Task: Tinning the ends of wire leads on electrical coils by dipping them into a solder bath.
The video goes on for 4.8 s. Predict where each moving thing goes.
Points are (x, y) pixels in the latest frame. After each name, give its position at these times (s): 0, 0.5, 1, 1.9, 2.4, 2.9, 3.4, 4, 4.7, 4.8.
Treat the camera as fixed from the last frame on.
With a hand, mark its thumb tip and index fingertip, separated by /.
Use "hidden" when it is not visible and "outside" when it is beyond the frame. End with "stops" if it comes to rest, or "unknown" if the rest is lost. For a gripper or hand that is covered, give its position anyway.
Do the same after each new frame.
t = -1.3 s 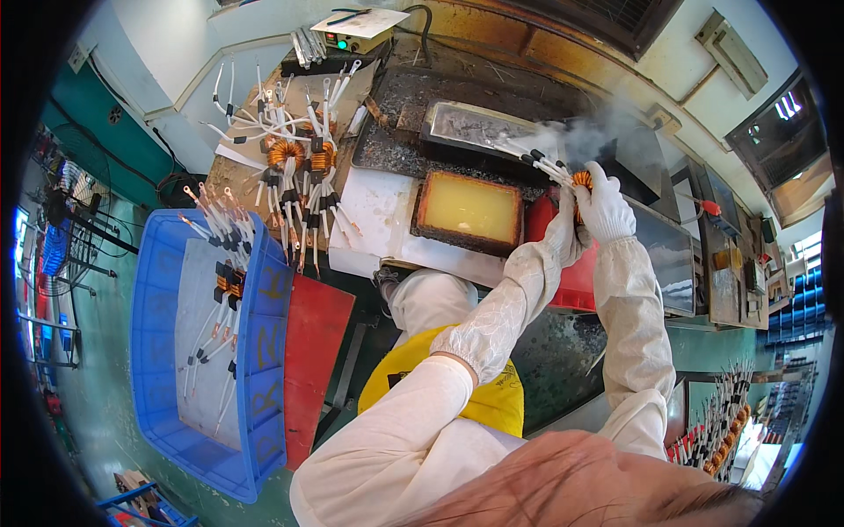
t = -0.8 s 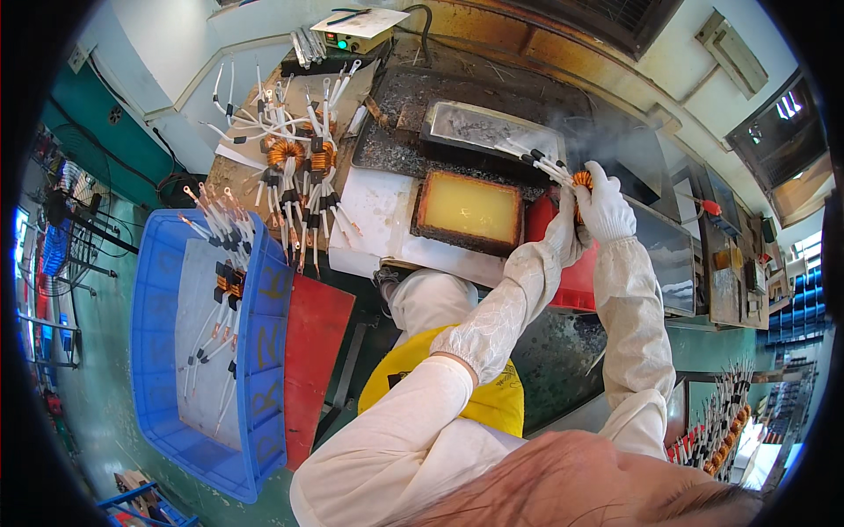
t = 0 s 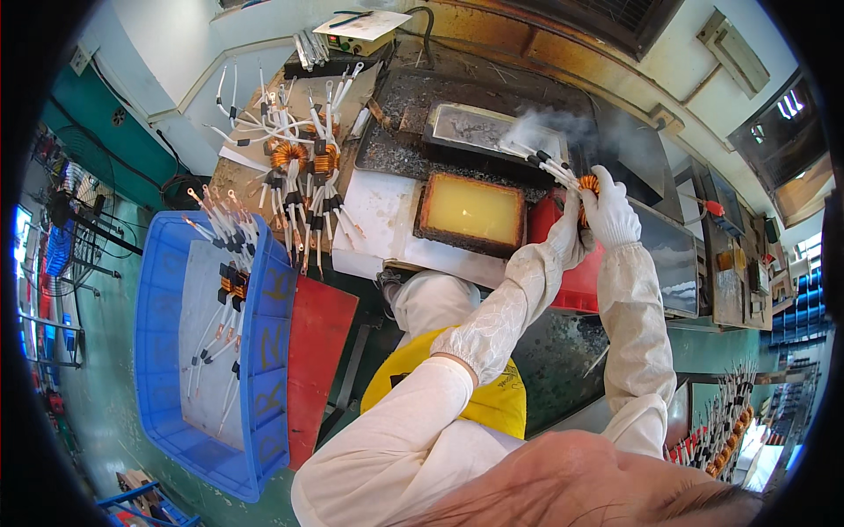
copper toroidal coil with white wire leads: (585, 186) (595, 204) (601, 230) (610, 247) (615, 246) (606, 249) stops
left hand: (569, 190)/(591, 208) (578, 197)/(604, 213) (577, 202)/(604, 220) (595, 217)/(597, 223) (586, 224)/(579, 211) (580, 254)/(577, 233) stops
right hand: (586, 191)/(597, 170) (602, 210)/(612, 186) (605, 249)/(623, 224) (611, 259)/(638, 244) (613, 257)/(638, 242) (601, 262)/(631, 250) (598, 264)/(630, 257) stops

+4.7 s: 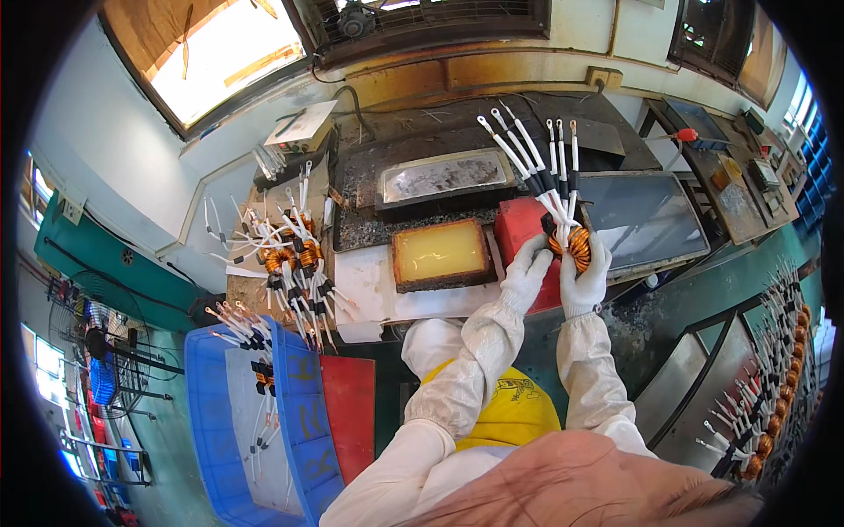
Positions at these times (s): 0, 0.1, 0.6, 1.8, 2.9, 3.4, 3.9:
left hand: (546, 253)/(545, 237) (546, 253)/(544, 237) (545, 253)/(542, 238) (544, 253)/(542, 237) (544, 219)/(559, 184) (560, 230)/(574, 204) (544, 298)/(545, 273)

